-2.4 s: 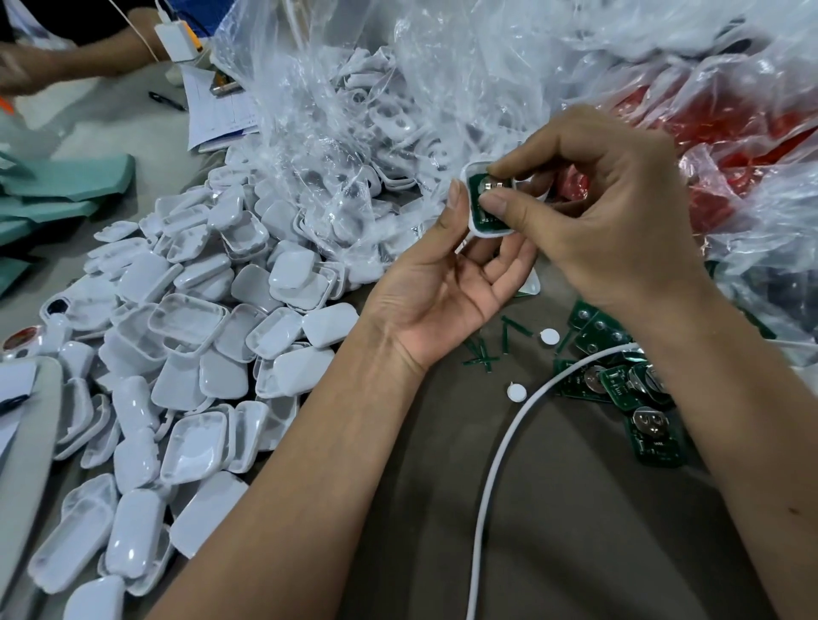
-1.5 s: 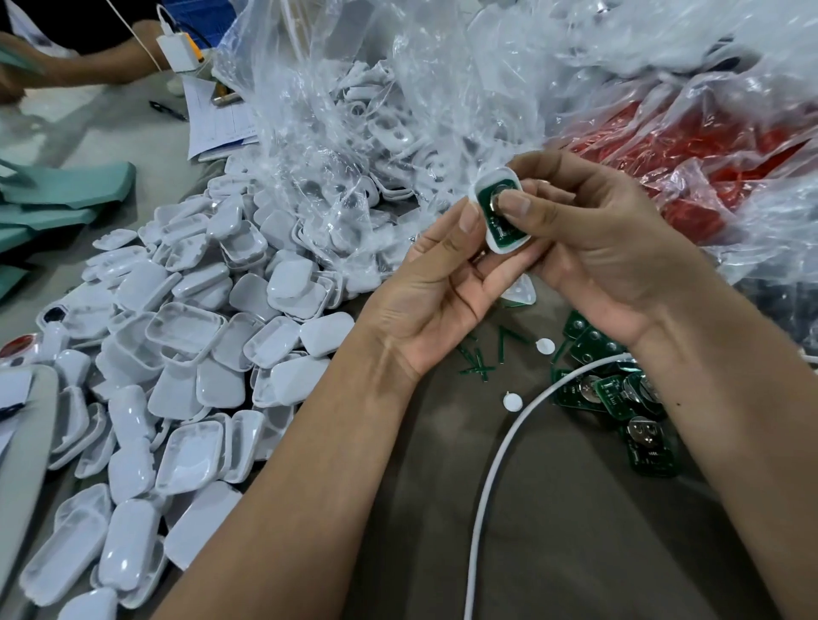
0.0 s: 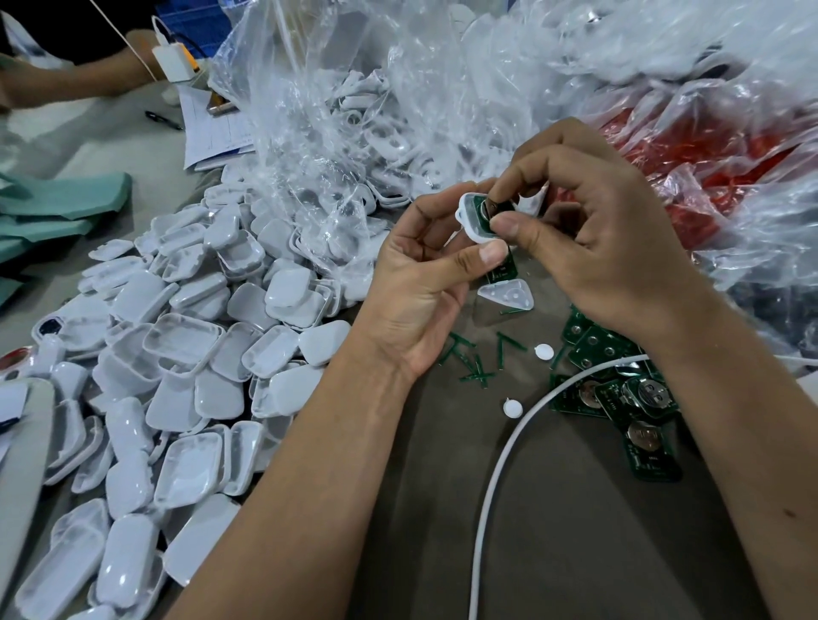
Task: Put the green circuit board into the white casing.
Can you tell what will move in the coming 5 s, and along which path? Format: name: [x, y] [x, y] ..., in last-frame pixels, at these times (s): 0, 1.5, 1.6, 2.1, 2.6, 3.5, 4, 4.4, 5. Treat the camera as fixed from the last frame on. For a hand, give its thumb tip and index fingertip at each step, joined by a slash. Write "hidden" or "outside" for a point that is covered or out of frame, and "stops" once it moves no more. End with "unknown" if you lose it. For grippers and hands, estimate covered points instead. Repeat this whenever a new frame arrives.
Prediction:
white plastic casing: [473, 219] [476, 222] [475, 223] [478, 225] [490, 213] [494, 209] [492, 212] [491, 206] [507, 207]
green circuit board with coin battery: [486, 215] [487, 221] [487, 222] [491, 223] [496, 217] [495, 212] [493, 216] [491, 210] [507, 213]
left hand: [496, 261]/[479, 200] [497, 266]/[480, 204] [497, 267]/[480, 205] [497, 268]/[481, 210] [481, 222]/[500, 206] [473, 207]/[506, 213] [473, 214]/[505, 209] [458, 211]/[503, 210] [482, 213]/[532, 204]
right hand: [495, 219]/[496, 204] [497, 227]/[501, 210] [498, 228]/[502, 211] [497, 231]/[504, 215] [502, 198]/[512, 204] [494, 206]/[505, 188] [492, 213]/[503, 192] [488, 210]/[525, 164] [506, 219]/[524, 166]

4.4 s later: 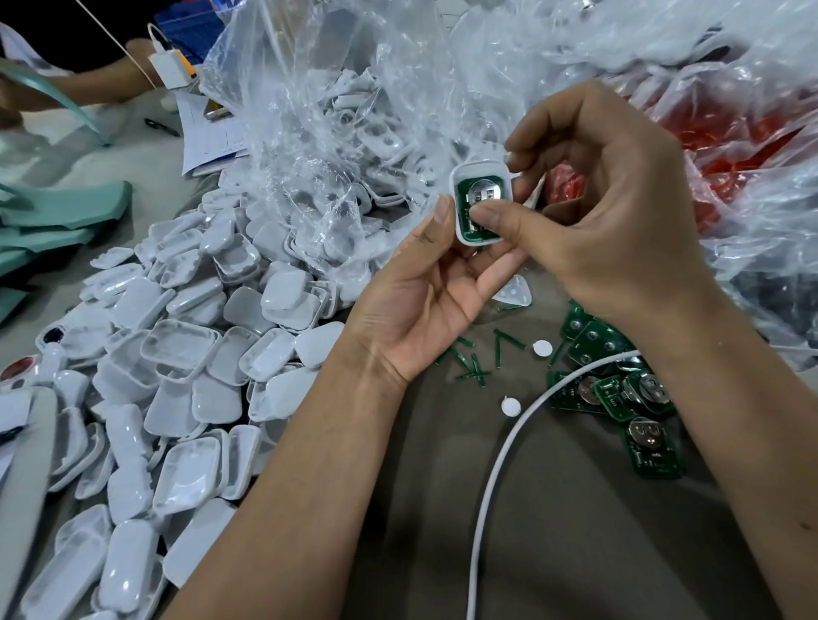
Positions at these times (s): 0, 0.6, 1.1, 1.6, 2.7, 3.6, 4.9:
white plastic casing: [482, 202] [498, 203] [495, 220] [490, 217] [500, 212] [473, 197] [238, 134]
green circuit board with coin battery: [482, 206] [498, 209] [494, 227] [491, 224] [500, 217] [473, 197] [237, 127]
left hand: [450, 208]/[495, 205] [474, 210]/[524, 198] [473, 218]/[503, 216] [475, 213]/[498, 221] [461, 210]/[500, 215] [463, 199]/[494, 192] [237, 163]/[270, 152]
right hand: [478, 206]/[514, 158] [496, 215]/[513, 160] [485, 228]/[505, 188] [478, 219]/[506, 190] [504, 208]/[521, 178] [544, 135]/[511, 158] [339, 371]/[296, 323]

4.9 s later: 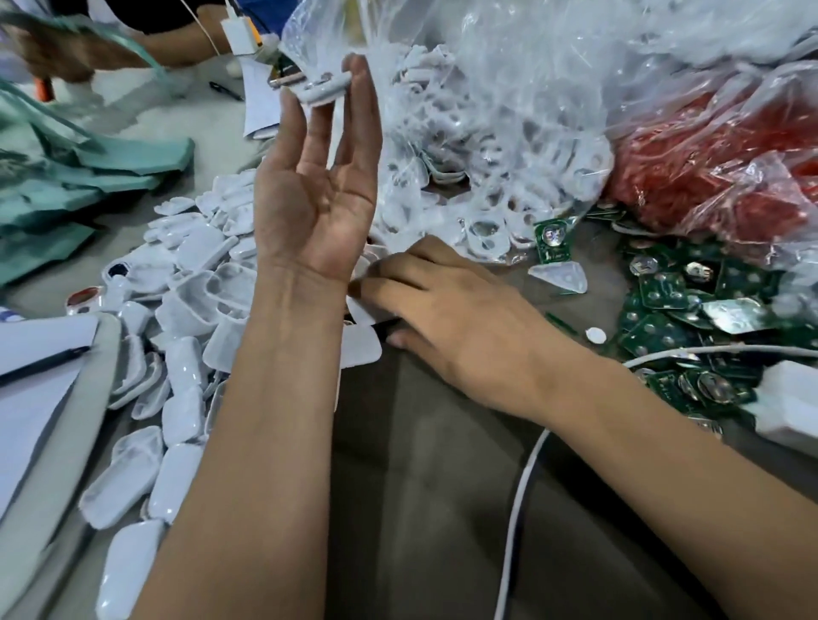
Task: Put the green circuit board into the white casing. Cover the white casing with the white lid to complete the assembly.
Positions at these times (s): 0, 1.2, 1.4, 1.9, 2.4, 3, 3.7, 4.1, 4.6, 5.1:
white plastic casing: [322, 88] [504, 150] [513, 155] [540, 174] [558, 193] [555, 194] [559, 197] [557, 198] [561, 198] [565, 201]
green circuit board with coin battery: [322, 81] [508, 148] [518, 153] [544, 171] hidden hidden hidden hidden hidden hidden
white plastic lid: [367, 307] [565, 168] [606, 140] [610, 141] [563, 177] [562, 179] [567, 185] [563, 186] [568, 187] [570, 191]
left hand: [318, 116]/[347, 111] [516, 179]/[498, 132] [524, 192]/[506, 143] [550, 211]/[534, 158] [575, 225]/[545, 187] [577, 224]/[540, 188] [567, 225]/[544, 180] [562, 222]/[539, 176] [555, 226]/[544, 178] [541, 206]/[547, 188]
right hand: [388, 333]/[353, 280] [585, 139]/[646, 196] [612, 133]/[621, 122] [617, 142]/[641, 115] [577, 162]/[585, 145] [579, 166]/[587, 151] [560, 172]/[585, 162] [561, 176]/[585, 167] [560, 182]/[585, 164] [552, 188]/[589, 175]

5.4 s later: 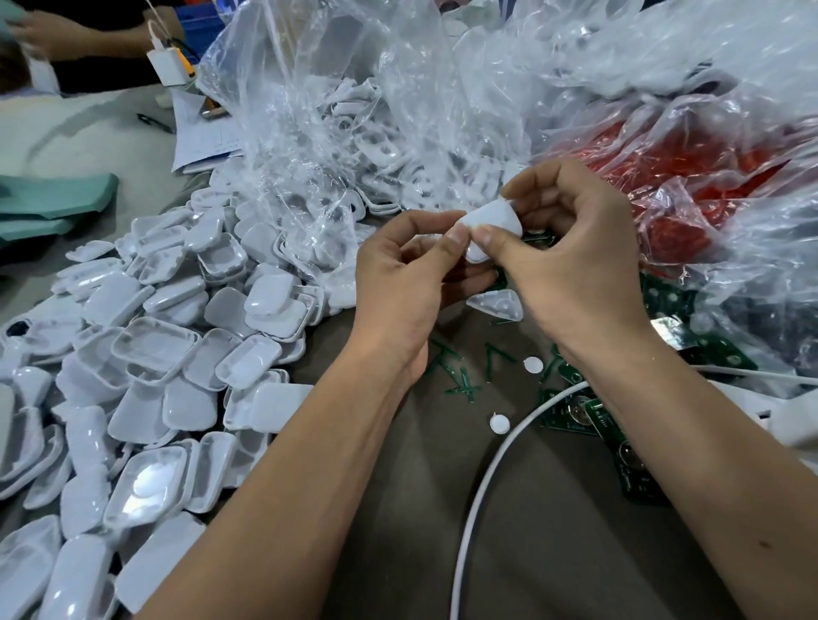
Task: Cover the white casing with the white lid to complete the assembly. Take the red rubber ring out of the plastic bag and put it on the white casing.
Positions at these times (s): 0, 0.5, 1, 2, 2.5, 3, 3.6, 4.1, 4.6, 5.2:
white plastic casing: [488, 235] [481, 235] [489, 234] [471, 251] [475, 252] [455, 243] [477, 243] [481, 243] [477, 233] outside
white plastic lid: [491, 228] [481, 231] [489, 227] [473, 244] [476, 246] [455, 238] hidden hidden hidden hidden
left hand: [461, 235]/[464, 230] [457, 238]/[462, 232] [486, 255]/[477, 225] [473, 263]/[463, 242] [467, 243]/[462, 244] [448, 221]/[455, 248] [460, 222]/[453, 236] [460, 221]/[459, 248] [453, 205]/[444, 245] [589, 25]/[599, 14]
right hand: [474, 226]/[505, 195] [486, 222]/[499, 207] [498, 213]/[508, 216] [483, 237]/[472, 225] [483, 241]/[474, 232] [465, 226]/[458, 228] [492, 202]/[476, 249] [494, 196]/[484, 252] [486, 184]/[464, 226] outside

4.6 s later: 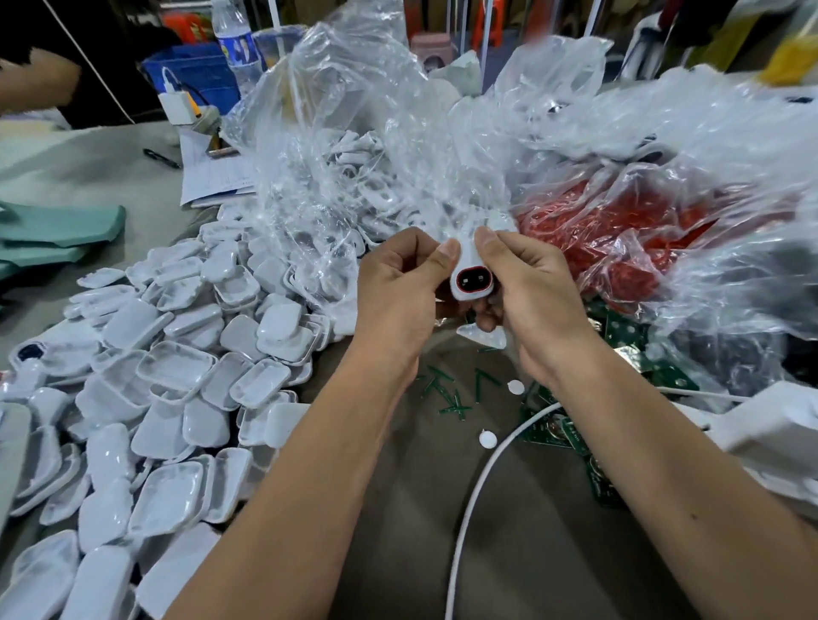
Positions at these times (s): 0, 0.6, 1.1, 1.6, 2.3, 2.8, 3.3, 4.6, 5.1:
white plastic casing: [470, 271] [648, 43] hidden hidden hidden hidden hidden hidden hidden
white plastic casing with oval opening: hidden hidden hidden hidden hidden hidden hidden [444, 105] [597, 217]
left hand: [450, 247]/[442, 280] [559, 105]/[567, 96] [529, 158]/[549, 132] [526, 186]/[541, 186] [426, 263]/[403, 245] [387, 254]/[381, 256] [373, 244]/[372, 245] [419, 80]/[417, 109] [603, 204]/[593, 222]
right hand: [478, 231]/[460, 266] outside/[644, 0] [542, 115]/[526, 119] [574, 128]/[555, 114] [563, 117]/[564, 121] [377, 178]/[354, 206] [413, 271]/[426, 239] [434, 92]/[452, 103] [669, 232]/[707, 249]

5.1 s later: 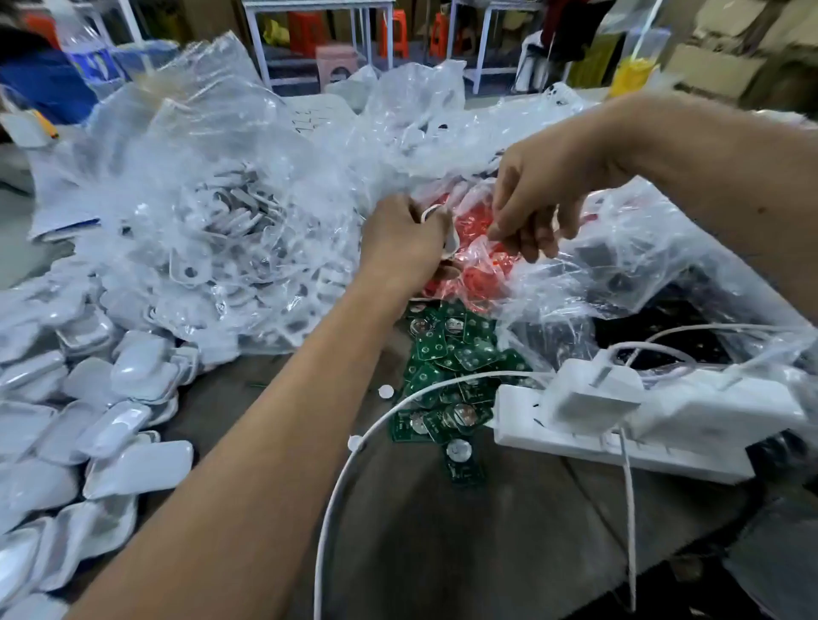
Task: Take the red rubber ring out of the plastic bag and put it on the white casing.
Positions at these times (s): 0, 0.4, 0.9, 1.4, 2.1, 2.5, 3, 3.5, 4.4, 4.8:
white plastic casing with oval opening: [441, 230] hidden hidden hidden [301, 200] [245, 291] [258, 295] stops
red rubber ring: hidden hidden hidden hidden [332, 206] [285, 285] [312, 283] [312, 272] [307, 274] [298, 288]
small black oval insert: hidden hidden hidden hidden hidden hidden [365, 292] [363, 286] [343, 313] hidden

